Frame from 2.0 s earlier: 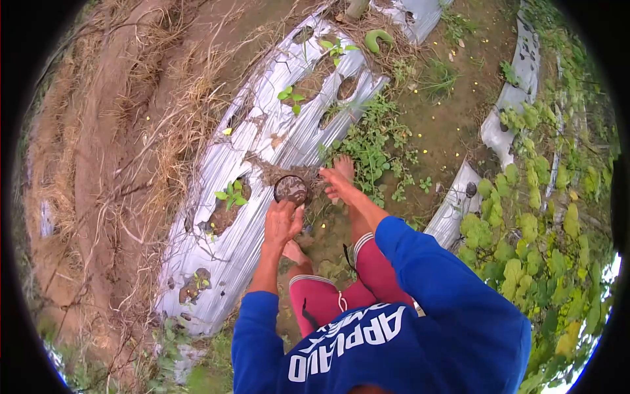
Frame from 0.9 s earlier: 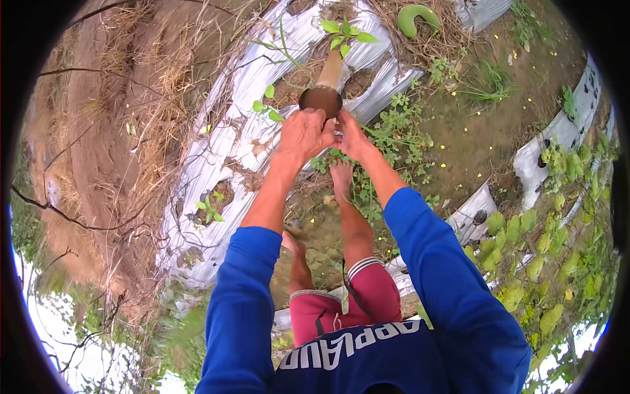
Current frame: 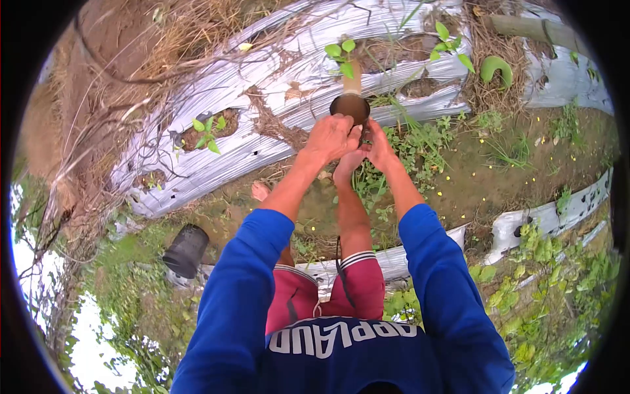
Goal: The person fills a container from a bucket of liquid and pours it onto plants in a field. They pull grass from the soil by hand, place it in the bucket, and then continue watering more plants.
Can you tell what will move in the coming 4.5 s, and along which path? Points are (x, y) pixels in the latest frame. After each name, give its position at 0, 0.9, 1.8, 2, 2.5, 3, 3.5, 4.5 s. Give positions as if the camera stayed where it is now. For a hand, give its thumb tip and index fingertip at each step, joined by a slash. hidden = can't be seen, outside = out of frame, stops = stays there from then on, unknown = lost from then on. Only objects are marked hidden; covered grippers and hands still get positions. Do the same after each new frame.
small black plastic container: (350, 114) (244, 179) (198, 191) (185, 199) (173, 221) (166, 212) (162, 221) (181, 262)
left hand: (356, 129)/(346, 131) (227, 172)/(230, 177) (184, 192)/(190, 194) (178, 212)/(181, 212) (162, 223)/(166, 223) (153, 209)/(158, 206) (148, 219)/(153, 217) (176, 261)/(182, 262)
right hand: (371, 119)/(358, 123) (253, 163)/(261, 170) (202, 181)/(214, 184) (190, 191)/(204, 192) (173, 212)/(185, 212) (164, 204)/(176, 205) (160, 212)/(171, 213) (179, 252)/(187, 247)

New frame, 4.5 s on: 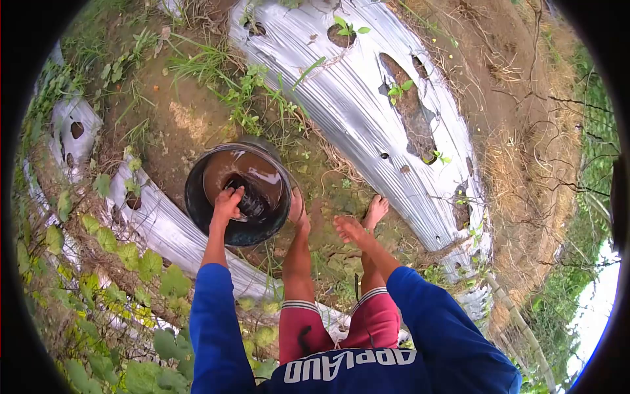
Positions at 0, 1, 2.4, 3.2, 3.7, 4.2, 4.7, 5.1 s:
small black plastic container: (248, 200) (235, 190) (399, 147) (366, 101) (307, 68) (83, 135) (56, 97) hidden
left hand: (242, 188)/(239, 196) (249, 201)/(241, 211) (420, 147)/(406, 144) (394, 86)/(370, 86) (304, 75)/(288, 73) (82, 154)/(80, 153) (54, 111)/(51, 115) unknown
right hand: (340, 220)/(335, 220) (333, 215)/(326, 218) (403, 154)/(387, 152) (376, 108)/(357, 108) (340, 92)/(325, 91) (183, 159)/(198, 142) (190, 151)/(202, 144) (124, 39)/(129, 48)

